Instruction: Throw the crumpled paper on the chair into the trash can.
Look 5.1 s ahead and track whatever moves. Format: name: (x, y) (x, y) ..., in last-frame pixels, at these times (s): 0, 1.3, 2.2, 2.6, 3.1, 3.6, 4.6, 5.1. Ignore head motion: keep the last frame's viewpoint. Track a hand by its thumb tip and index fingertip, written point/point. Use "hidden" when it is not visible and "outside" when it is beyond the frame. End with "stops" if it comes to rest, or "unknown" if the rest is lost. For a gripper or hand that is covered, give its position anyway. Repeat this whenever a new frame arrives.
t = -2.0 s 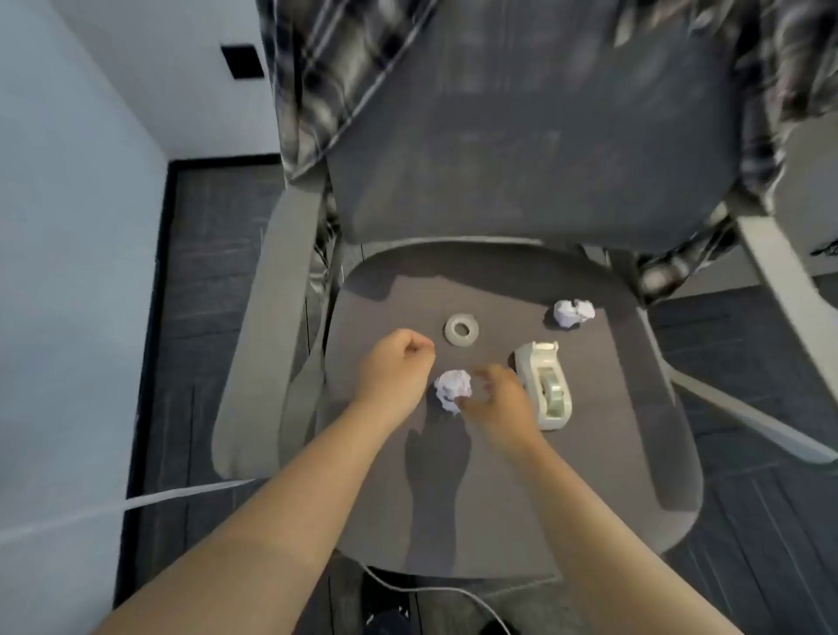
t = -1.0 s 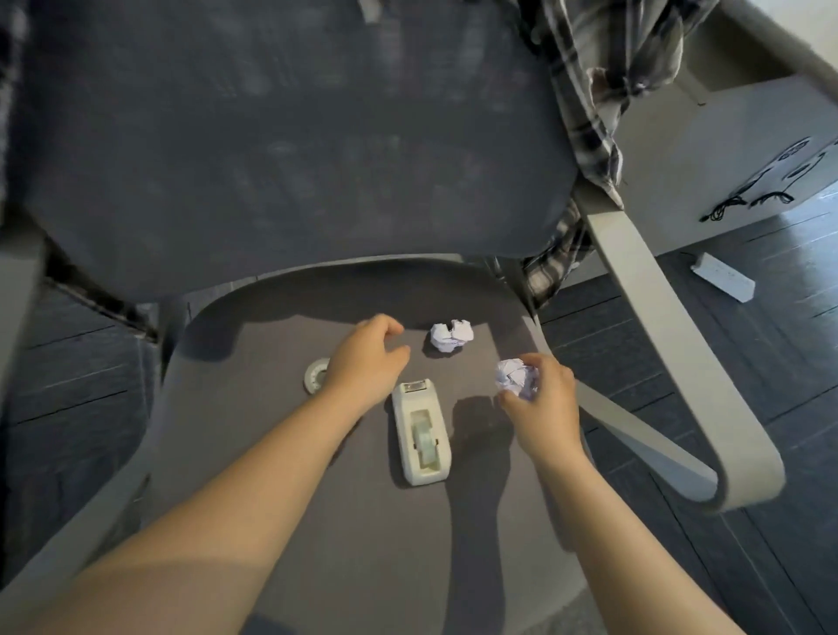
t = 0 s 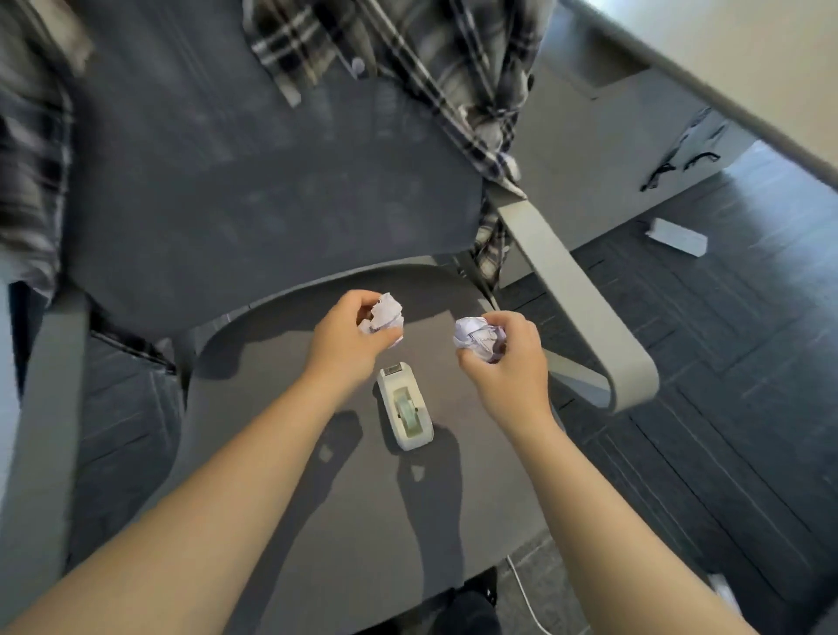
crumpled paper ball: (478, 336) hidden outside outside outside hidden hidden hidden
crumpled paper ball: (384, 314) hidden outside outside hidden hidden hidden hidden

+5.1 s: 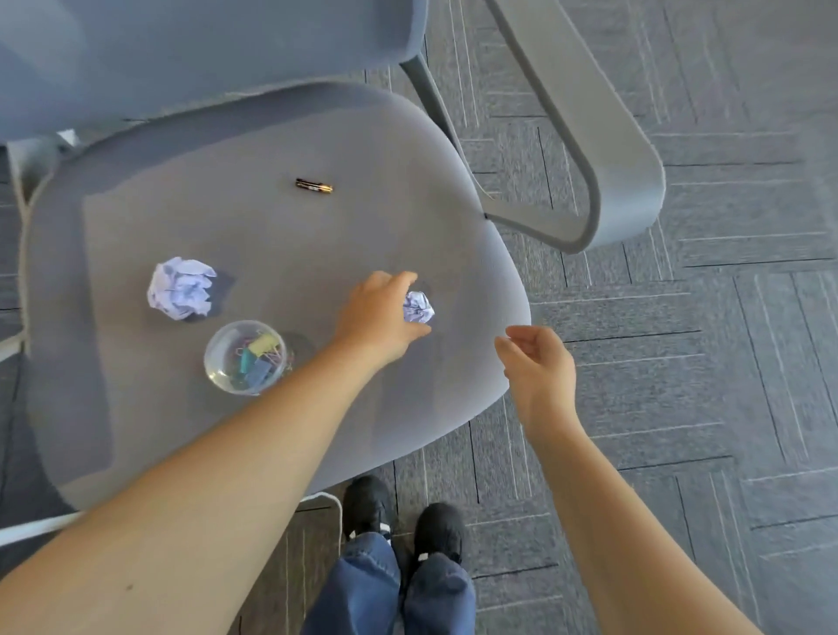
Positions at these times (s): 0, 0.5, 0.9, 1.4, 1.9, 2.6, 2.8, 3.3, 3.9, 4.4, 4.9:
crumpled paper ball: (416, 308) (271, 262) (79, 346) (102, 341) (26, 490) outside outside outside outside stops
crumpled paper ball: (181, 288) (181, 288) (181, 288) (199, 288) (111, 344) outside outside outside outside stops
left hand: (424, 322)/(410, 277) (286, 265)/(277, 256) (77, 348)/(70, 342) (89, 344)/(77, 336) outside outside outside outside outside outside outside
right hand: (498, 337)/(501, 325) (404, 302)/(407, 291) (219, 302)/(231, 264) (182, 301)/(168, 269) (70, 397)/(20, 358) outside outside outside outside outside outside

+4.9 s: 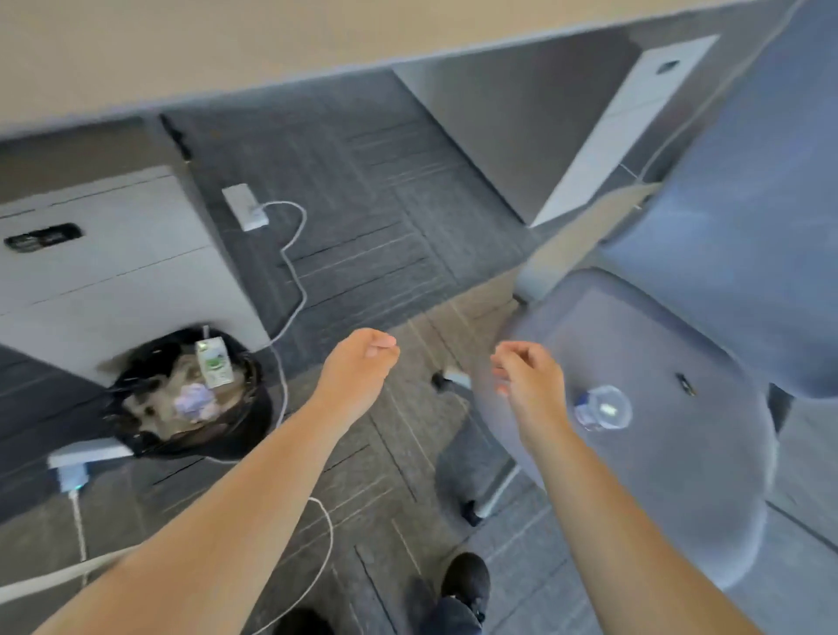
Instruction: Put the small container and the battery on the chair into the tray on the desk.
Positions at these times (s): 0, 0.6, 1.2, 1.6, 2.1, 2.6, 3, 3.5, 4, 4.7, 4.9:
small clear container of clips: (604, 408) (604, 408) (612, 392) (631, 352) (613, 343) (474, 408) outside outside outside outside outside
black and gold battery: (685, 384) (685, 384) (685, 384) (685, 386) (682, 353) (576, 351) (252, 501) outside outside outside outside
left hand: (393, 341)/(399, 338) (646, 427)/(623, 397) (626, 408)/(613, 364) (647, 366)/(636, 325) (647, 362)/(621, 317) (534, 430)/(489, 381) outside unknown
right hand: (495, 348)/(494, 348) (729, 435)/(738, 435) (697, 411)/(692, 407) (688, 393)/(689, 388) (685, 353)/(679, 350) (575, 363)/(570, 348) (243, 539)/(239, 510) outside outside outside outside

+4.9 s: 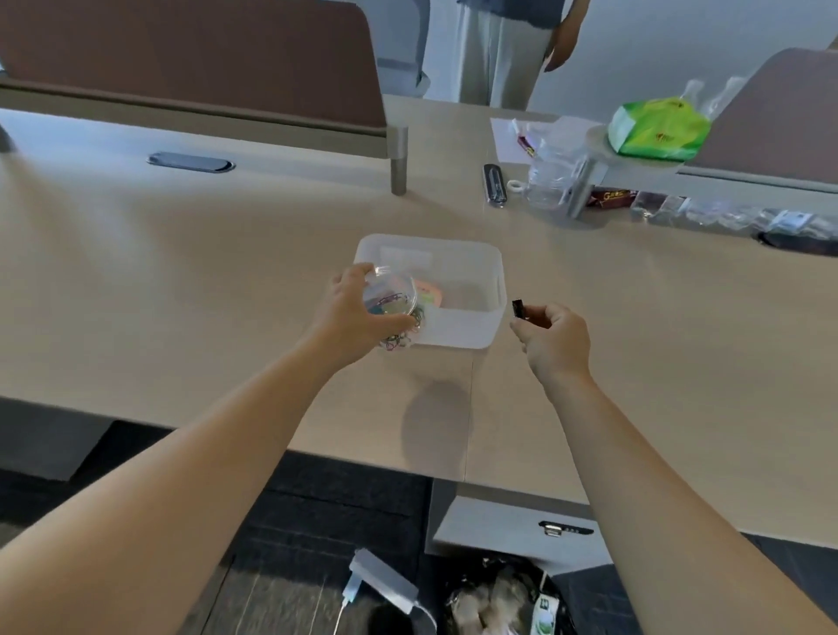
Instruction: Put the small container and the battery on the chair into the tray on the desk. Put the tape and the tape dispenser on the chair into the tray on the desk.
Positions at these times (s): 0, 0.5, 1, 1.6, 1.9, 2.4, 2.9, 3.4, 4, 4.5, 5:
small clear container of clips: (394, 305) (451, 264) (472, 283) stops
black and gold battery: (519, 310) (535, 271) (539, 285) (415, 264) (400, 272) stops
left hand: (410, 316)/(374, 261) (471, 268)/(439, 229) (477, 284)/(468, 241) (347, 237)/(348, 238) (324, 247)/(326, 248) (25, 292)/(38, 292) outside outside outside outside outside
right hand: (511, 316)/(511, 312) (528, 273)/(530, 266) (532, 285)/(535, 277) (416, 256)/(415, 249) (409, 242)/(406, 236) (124, 270)/(119, 272) outside outside outside outside outside

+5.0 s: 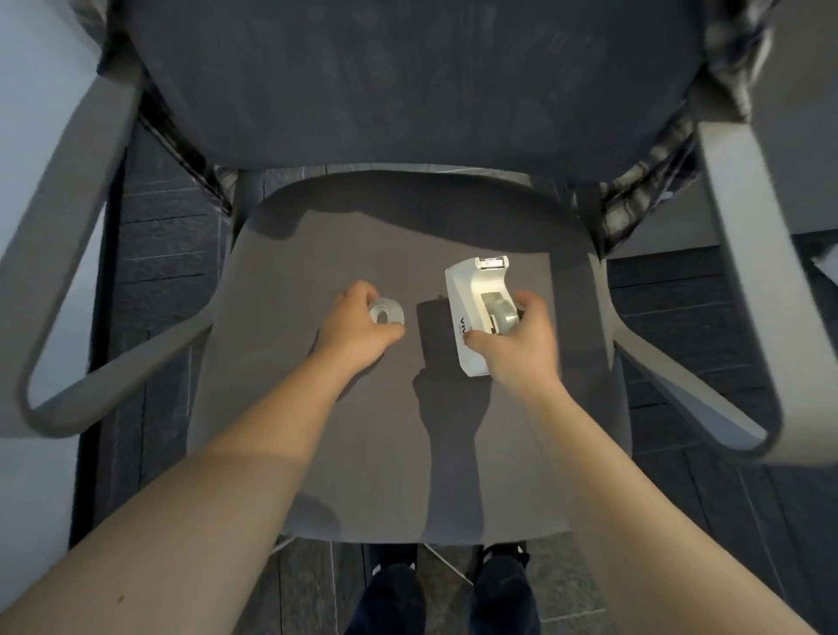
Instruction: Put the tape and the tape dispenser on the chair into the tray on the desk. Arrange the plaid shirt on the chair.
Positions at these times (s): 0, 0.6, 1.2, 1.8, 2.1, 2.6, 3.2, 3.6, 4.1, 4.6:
small roll of tape: (386, 313) outside hidden hidden hidden hidden hidden hidden hidden hidden
white tape dispenser: (481, 312) outside hidden hidden hidden hidden hidden hidden hidden hidden
left hand: (398, 326)/(382, 302) outside unknown
right hand: (472, 329)/(505, 288) outside unknown

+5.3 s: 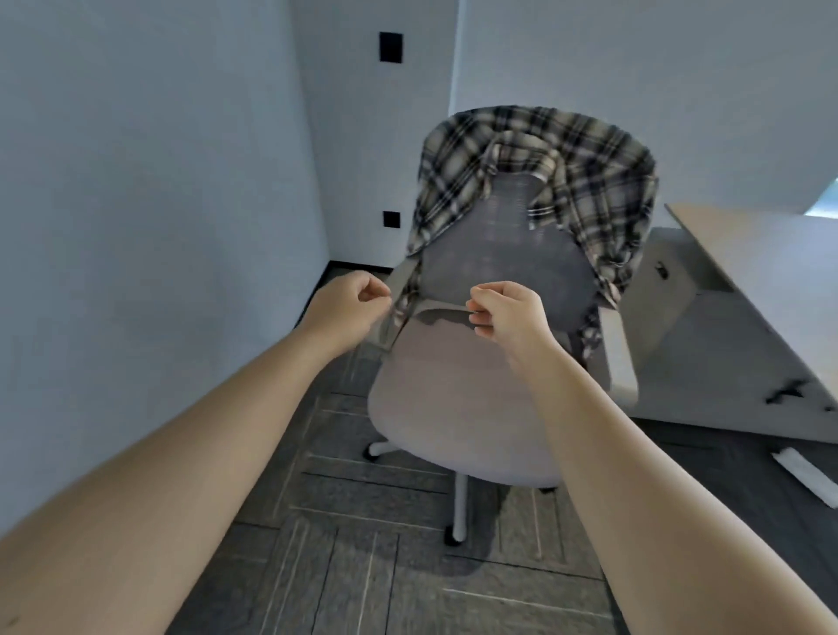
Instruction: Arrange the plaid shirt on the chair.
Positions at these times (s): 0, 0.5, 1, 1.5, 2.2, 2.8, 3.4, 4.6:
dark grey office chair: (478, 373) (478, 373) (478, 373) (461, 339) (442, 329) (373, 276) (383, 278) (390, 267)
plaid shirt: (543, 147) (543, 147) (543, 147) (543, 147) (543, 147) (543, 147) (449, 304) (498, 366)
left hand: (388, 291)/(391, 289) (327, 262)/(331, 262) (354, 253)/(357, 255) (360, 268)/(363, 272) (343, 278)/(350, 281) (313, 187)/(323, 191) (338, 164)/(347, 168) (413, 148)/(412, 170)
right hand: (472, 291)/(471, 295) (394, 266)/(390, 265) (400, 261)/(404, 262) (404, 278)/(404, 289) (388, 306)/(400, 307) (365, 171)/(378, 176) (366, 198)/(373, 185) (425, 191)/(448, 202)

